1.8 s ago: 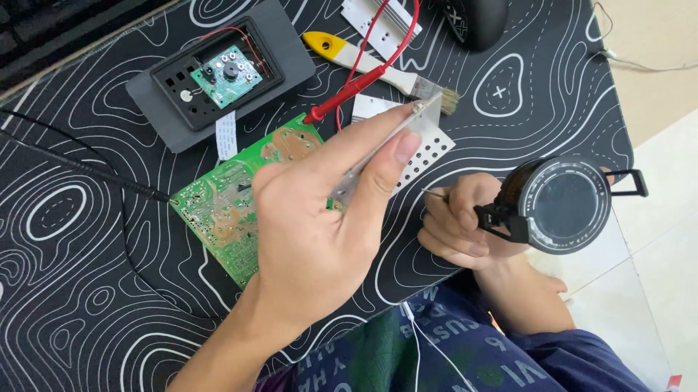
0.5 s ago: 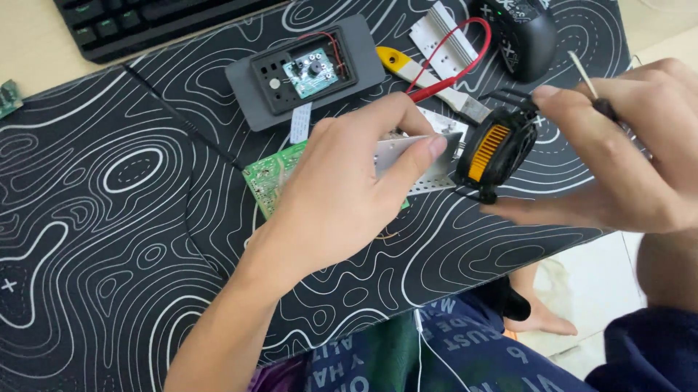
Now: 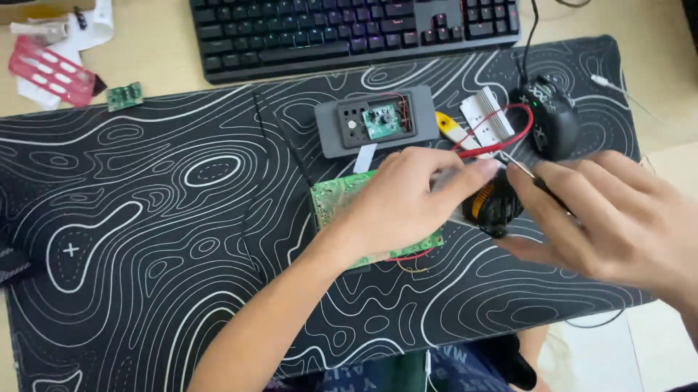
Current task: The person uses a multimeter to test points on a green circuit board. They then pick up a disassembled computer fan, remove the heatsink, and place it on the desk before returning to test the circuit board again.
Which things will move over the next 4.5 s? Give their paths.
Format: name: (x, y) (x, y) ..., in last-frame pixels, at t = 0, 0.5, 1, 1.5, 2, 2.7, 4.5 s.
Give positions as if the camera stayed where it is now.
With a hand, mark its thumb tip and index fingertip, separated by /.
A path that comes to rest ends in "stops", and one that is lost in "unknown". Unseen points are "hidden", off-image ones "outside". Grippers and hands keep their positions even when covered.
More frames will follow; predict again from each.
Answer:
round black cooling fan: (493, 203) (520, 168) (505, 171) (485, 169) (485, 166) (547, 169) hidden
perforated metal heatsink plate: (456, 185) (475, 149) (463, 157) (450, 150) (452, 148) (450, 113) (390, 178)
small black-handled screwdriver: (542, 185) (592, 137) (568, 142) (543, 145) (546, 142) hidden hidden
left hand: (494, 162)/(458, 214) (495, 183)/(486, 183) (485, 171)/(480, 178) (494, 177)/(454, 177) (492, 172)/(464, 172) (462, 127)/(466, 121) (400, 210)/(401, 167)
right hand: (497, 246)/(515, 175) (493, 214)/(558, 129) (481, 221)/(533, 132) (468, 219)/(516, 136) (461, 212)/(517, 133) (524, 219)/(601, 129) (591, 134)/(606, 98)

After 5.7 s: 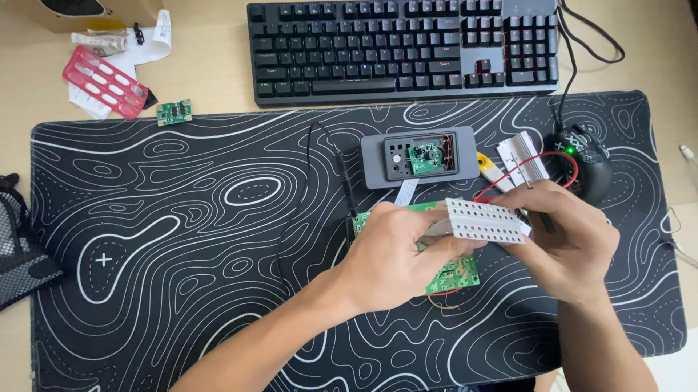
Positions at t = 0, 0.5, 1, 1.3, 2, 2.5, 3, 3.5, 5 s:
perforated metal heatsink plate: (482, 221) (554, 205) (654, 119) (607, 131) (483, 223) (468, 226) (475, 213) (465, 226) (487, 223)
small black-handled screwdriver: hidden hidden hidden hidden (523, 157) (510, 193) (504, 182) (542, 189) (562, 188)
left hand: (477, 242)/(490, 221) (467, 245)/(482, 228) (312, 195)/(329, 226) (358, 234)/(353, 258) (475, 199)/(481, 200) (471, 192)/(485, 226) (470, 194)/(453, 226) (485, 233)/(478, 221) (491, 245)/(488, 194)
right hand: (497, 230)/(503, 203) (582, 208)/(586, 180) (688, 132)/(669, 139) (642, 131)/(650, 133) (513, 201)/(508, 189) (482, 203)/(484, 210) (491, 194)/(482, 202) (505, 191)/(509, 201) (492, 242)/(517, 195)

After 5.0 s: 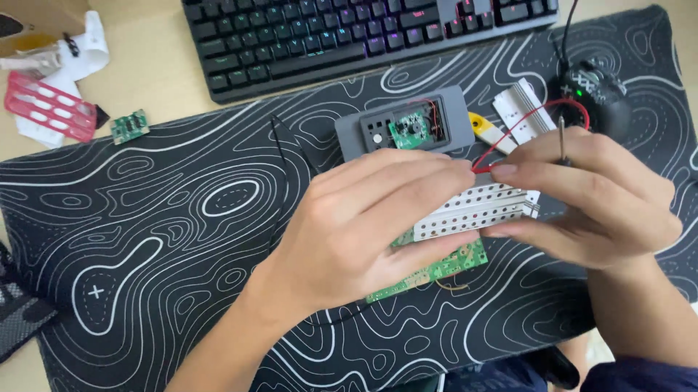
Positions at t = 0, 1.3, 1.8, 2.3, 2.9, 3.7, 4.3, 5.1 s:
perforated metal heatsink plate: (474, 211) hidden hidden outside stops
small black-handled screwdriver: (564, 152) hidden hidden hidden hidden (452, 265) hidden hidden
large green circuit board: (431, 267) (431, 267) (431, 267) (431, 267) (431, 267) (392, 247) (392, 247) (390, 238)
black multimeter probe: (309, 161) (309, 161) (309, 161) (309, 161) (318, 175) (302, 184) (306, 183) (304, 177)
left hand: (480, 238)/(468, 181) (279, 182)/(283, 177) (303, 181)/(308, 190) (316, 182)/(313, 205) (341, 201)/(323, 229) (336, 203)/(343, 212) (337, 202)/(346, 210) (338, 196)/(319, 232)

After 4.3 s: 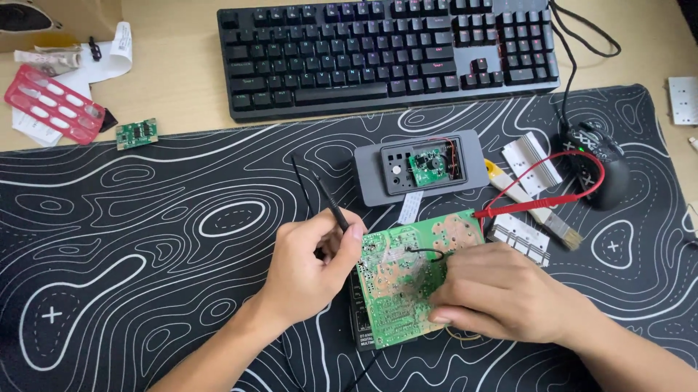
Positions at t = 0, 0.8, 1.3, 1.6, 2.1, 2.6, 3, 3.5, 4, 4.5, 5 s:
small black-handled screwdriver: hidden hidden hidden hidden hidden hidden hidden (373, 379) (373, 379) (375, 381) (407, 343)
large green circuit board: (423, 278) (419, 269) (419, 271) (418, 272) (421, 267) (420, 265) (421, 270) (422, 269) (418, 262) (419, 262) (419, 269)
left hand: (358, 230)/(364, 240) (357, 225)/(333, 262) (357, 224)/(341, 258) (358, 224)/(347, 259) (359, 225)/(344, 260) (359, 221)/(341, 255) (358, 224)/(342, 256) (357, 225)/(342, 258) (353, 221)/(336, 253) (353, 219)/(335, 246) (356, 222)/(345, 253)
right hand: (436, 316)/(438, 308) (457, 285)/(482, 292) (447, 290)/(471, 299) (436, 301)/(454, 294) (416, 308)/(433, 299) (406, 361)/(417, 310) (404, 340)/(409, 333) (433, 341)/(409, 349) (478, 351)/(469, 335) (423, 372)/(379, 372) outside/(453, 378)

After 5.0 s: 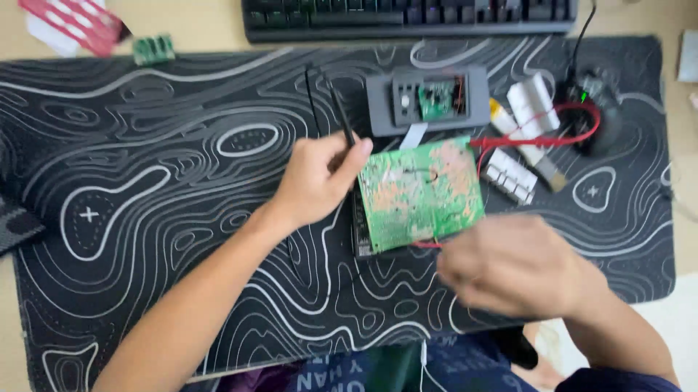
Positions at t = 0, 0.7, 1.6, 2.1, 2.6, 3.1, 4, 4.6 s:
small black-handled screwdriver: (403, 258) (454, 208) (472, 194) (460, 196) (460, 206) (472, 191) (509, 179) (508, 178)
large green circuit board: (421, 195) (422, 187) (426, 188) (428, 183) (426, 191) stops
left hand: (369, 145)/(357, 175) (370, 141)/(365, 169) (373, 144)/(350, 177) (375, 148)/(349, 177) (371, 152)/(347, 182) (367, 149)/(343, 181) stops
right hand: (452, 280)/(443, 268) (450, 205)/(441, 193) (467, 196)/(465, 180) (466, 190)/(464, 175) (463, 199)/(460, 188) (468, 194)/(467, 182) (493, 182)/(497, 171) (494, 182)/(500, 172)

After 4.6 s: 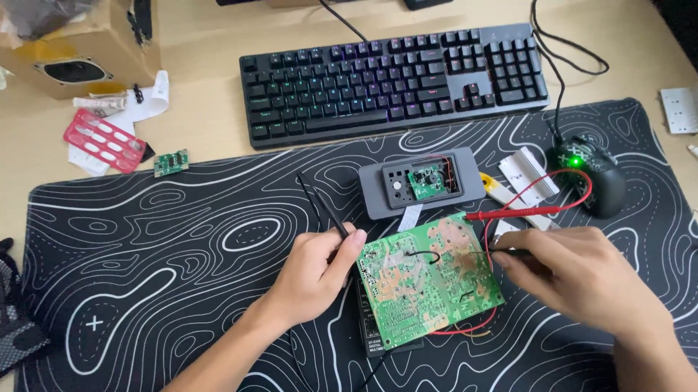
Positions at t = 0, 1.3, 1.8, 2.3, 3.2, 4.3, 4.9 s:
small black-handled screwdriver: (517, 253) (516, 260) (517, 256) (492, 251) (497, 246) stops
right hand: (500, 260)/(504, 249) (500, 258)/(493, 244) (506, 262)/(499, 240) (501, 261)/(469, 237) (495, 254)/(477, 241) (488, 250)/(474, 243) (486, 250)/(473, 241)

